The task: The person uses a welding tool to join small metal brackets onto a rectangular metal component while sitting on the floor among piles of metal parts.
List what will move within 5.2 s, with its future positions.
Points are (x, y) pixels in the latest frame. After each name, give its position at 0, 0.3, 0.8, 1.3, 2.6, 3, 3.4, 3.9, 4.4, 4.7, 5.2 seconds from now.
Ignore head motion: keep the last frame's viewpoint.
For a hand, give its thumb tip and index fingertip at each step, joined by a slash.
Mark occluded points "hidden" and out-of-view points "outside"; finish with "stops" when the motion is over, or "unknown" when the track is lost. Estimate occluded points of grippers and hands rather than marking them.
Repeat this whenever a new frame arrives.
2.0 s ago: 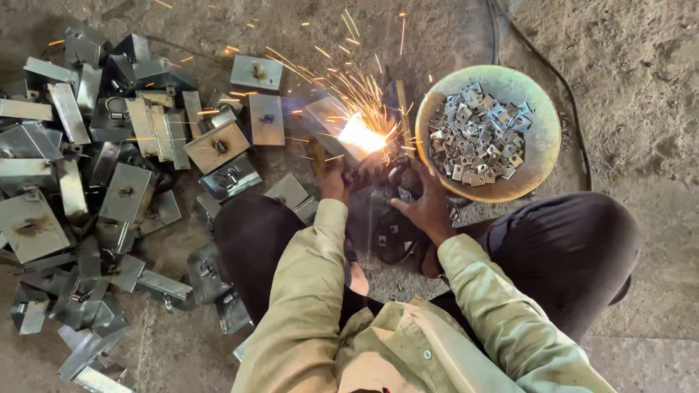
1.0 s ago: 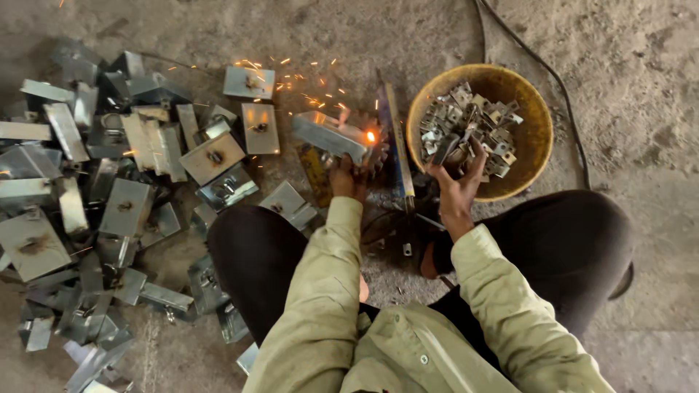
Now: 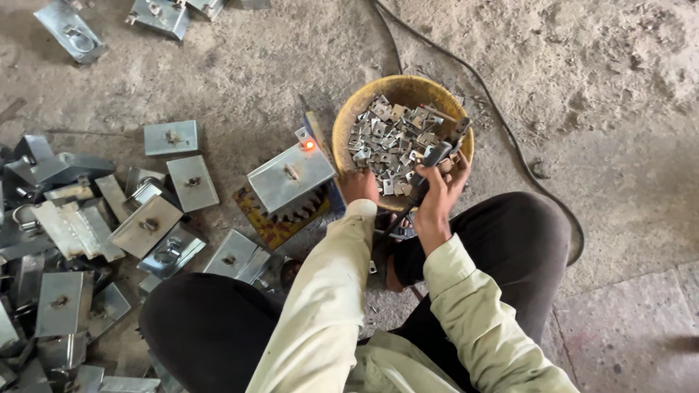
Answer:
welding electrode holder: (441, 155) (428, 154) (355, 183) (317, 219) (306, 242) (307, 237) (308, 237) (325, 211) (353, 198) (363, 193) (335, 206)
rectangular metal box: (291, 176) (291, 176) (291, 176) (291, 176) (291, 176) (291, 176) (291, 176) (291, 176) (282, 174) (288, 182) (248, 171)
small metal bracket: hidden (352, 171) (263, 222) (287, 206) hidden hidden hidden (284, 206) (294, 210) (331, 183) hidden
left hand: (372, 177)/(367, 172) (352, 173)/(350, 173) (271, 218)/(269, 214) (285, 208)/(286, 208) (287, 214)/(293, 219) (285, 212)/(292, 215) (280, 209)/(285, 212) (280, 204)/(281, 205) (246, 183)/(243, 181) (276, 205)/(279, 205) (261, 200)/(253, 190)
right hand: (424, 170)/(454, 149) (413, 170)/(439, 147) (346, 199)/(366, 164) (309, 249)/(324, 204) (300, 266)/(307, 221) (300, 265)/(309, 218) (302, 261)/(310, 217) (313, 236)/(334, 194) (334, 221)/(361, 184) (345, 210)/(375, 178) (322, 235)/(343, 190)

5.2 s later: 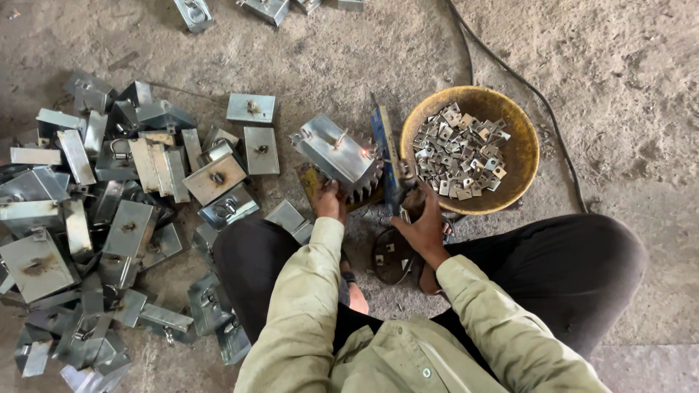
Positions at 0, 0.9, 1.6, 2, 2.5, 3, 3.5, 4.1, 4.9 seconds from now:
welding electrode holder: (411, 194) (394, 205) (396, 205) (405, 197) (427, 185) (425, 185) (431, 200) (425, 192) (428, 190)
rectangular metal box: hidden hidden hidden hidden hidden hidden (257, 285) (257, 285) (199, 155)
left hand: (335, 182)/(330, 171) (345, 182)/(338, 174) (342, 184)/(332, 178) (343, 181)/(340, 176) (354, 175)/(347, 168) outside (242, 305)/(222, 301) (282, 306)/(238, 304) (201, 185)/(181, 202)
right hand: (393, 218)/(421, 182) (382, 223)/(402, 189) (383, 223)/(404, 189) (390, 214)/(417, 186) (409, 199)/(441, 175) (406, 203)/(439, 176) (414, 208)/(441, 180) (413, 207)/(438, 180) (410, 201)/(441, 174)

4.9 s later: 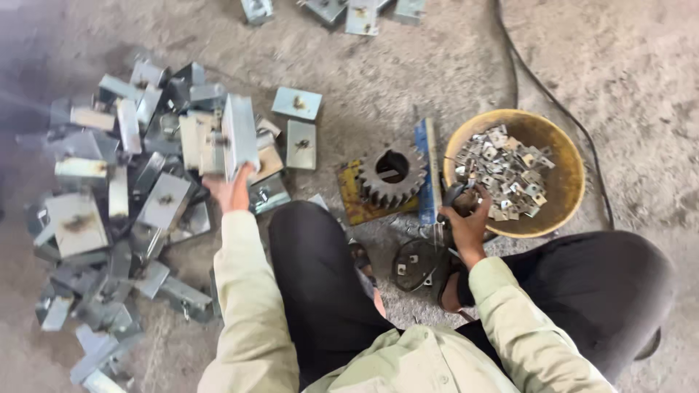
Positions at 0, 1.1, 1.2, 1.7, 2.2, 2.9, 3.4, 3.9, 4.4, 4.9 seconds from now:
welding electrode holder: (461, 199) (556, 204) (555, 207) (544, 199) (461, 195) (405, 208) (400, 209) (400, 212) stops
rectangular metal box: (239, 136) (395, 160) stops
small metal bracket: hidden hidden hidden (474, 206) (363, 183) (374, 194) (374, 191) hidden hidden hidden
left hand: (237, 166)/(213, 180) (442, 201)/(448, 186) (465, 210)/(468, 196) (475, 207)/(474, 200) (363, 189)/(356, 186) (371, 195)/(369, 196) stops
right hand: (442, 208)/(476, 185) (534, 205)/(561, 206) (535, 208)/(561, 210) (524, 206)/(551, 204) (444, 205)/(474, 189) (389, 229)/(416, 198) (387, 232)/(412, 200) (386, 230)/(411, 197) stops

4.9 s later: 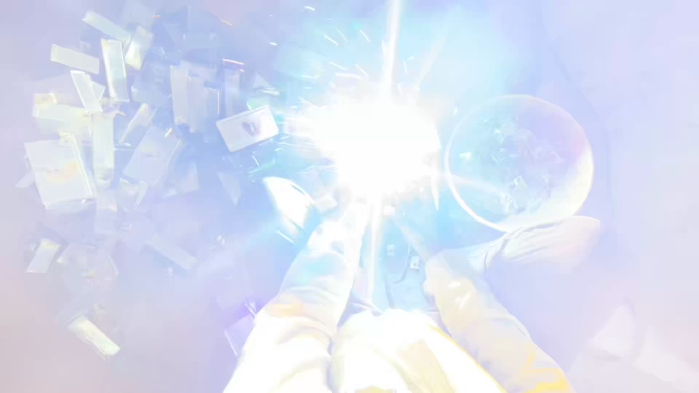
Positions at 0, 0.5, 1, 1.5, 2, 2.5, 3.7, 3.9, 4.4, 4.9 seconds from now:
welding electrode holder: (401, 199) (444, 179) (457, 182) (470, 181) (476, 184) (448, 185) (431, 185) (430, 182) (428, 184) (464, 180)
rectangular metal box: (403, 138) (403, 138) (390, 137) (386, 137) (414, 139) (390, 128) (394, 120) (390, 122) (383, 123) (390, 126)
small metal bracket: hidden (380, 167) (386, 177) (394, 174) (438, 174) hidden hidden hidden hidden hidden
left hand: (372, 171)/(376, 174) (377, 166)/(370, 168) (346, 126)/(343, 136) (346, 142)/(345, 142) (386, 156)/(390, 154) (378, 157)/(377, 147) (382, 159)/(380, 153) (380, 155)/(378, 147) (376, 155)/(374, 147) (381, 150)/(381, 146)
right hand: (388, 208)/(416, 176) (425, 192)/(461, 172) (437, 190)/(474, 173) (449, 188)/(486, 176) (455, 187)/(494, 177) (427, 198)/(464, 174) (411, 197)/(441, 171) (413, 198)/(442, 171) (409, 201)/(437, 174) (441, 186)/(481, 172)

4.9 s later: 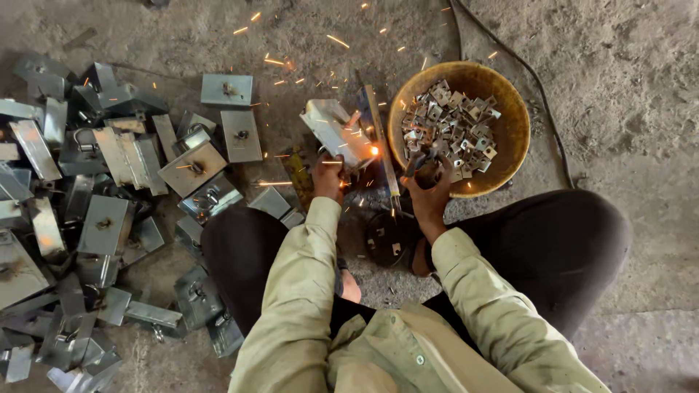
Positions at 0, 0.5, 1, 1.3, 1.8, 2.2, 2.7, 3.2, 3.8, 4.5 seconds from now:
welding electrode holder: (424, 166) (441, 163) (499, 159) (515, 153) (622, 98) (616, 79) (623, 85) (581, 85) (496, 110) (388, 185)
rectangular metal box: (339, 133) (357, 138) (365, 135) stops
small metal bracket: hidden hidden hidden hidden hidden hidden hidden (423, 160) (356, 194) (337, 161)
left hand: (339, 156)/(339, 153) (372, 165)/(379, 174) (440, 159)/(437, 151) (459, 171)/(472, 139) (494, 149)/(501, 113) (491, 152)/(501, 125) (460, 169)/(476, 163) (428, 164)/(427, 156) (357, 198)/(352, 192) (340, 166)/(335, 165)
right hand: (404, 177)/(438, 154) (421, 170)/(455, 152) (484, 165)/(512, 160) (495, 159)/(530, 157) (617, 107)/(631, 90) (628, 86)/(604, 79) (638, 89)/(608, 82) (600, 84)/(576, 80) (498, 109)/(497, 104) (370, 197)/(391, 173)

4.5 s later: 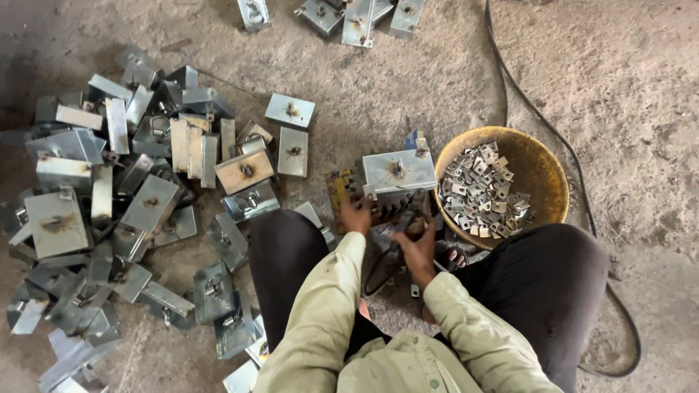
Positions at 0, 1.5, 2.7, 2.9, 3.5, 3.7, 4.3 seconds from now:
welding electrode holder: (415, 224) (398, 219) (398, 218) (397, 217) (427, 207) (428, 210) (453, 209)
rectangular metal box: (399, 172) (399, 172) (399, 172) (399, 172) (399, 172) (395, 167) (379, 181)
small metal bracket: (422, 143) (422, 143) (422, 143) (422, 143) (422, 143) (419, 139) (347, 160)
small metal bracket: (368, 193) (378, 199) hidden hidden (377, 199) (370, 196) (409, 202)
left hand: (370, 198)/(365, 196) (373, 200)/(371, 202) (375, 202)/(374, 211) (374, 199)/(377, 209) (369, 197)/(366, 200) (359, 160)/(347, 153) (360, 199)/(363, 203)
right hand: (396, 232)/(420, 213) (384, 237)/(410, 209) (383, 234)/(409, 205) (384, 235)/(410, 204) (406, 218)/(434, 201) (407, 215)/(434, 201) (438, 212)/(468, 206)

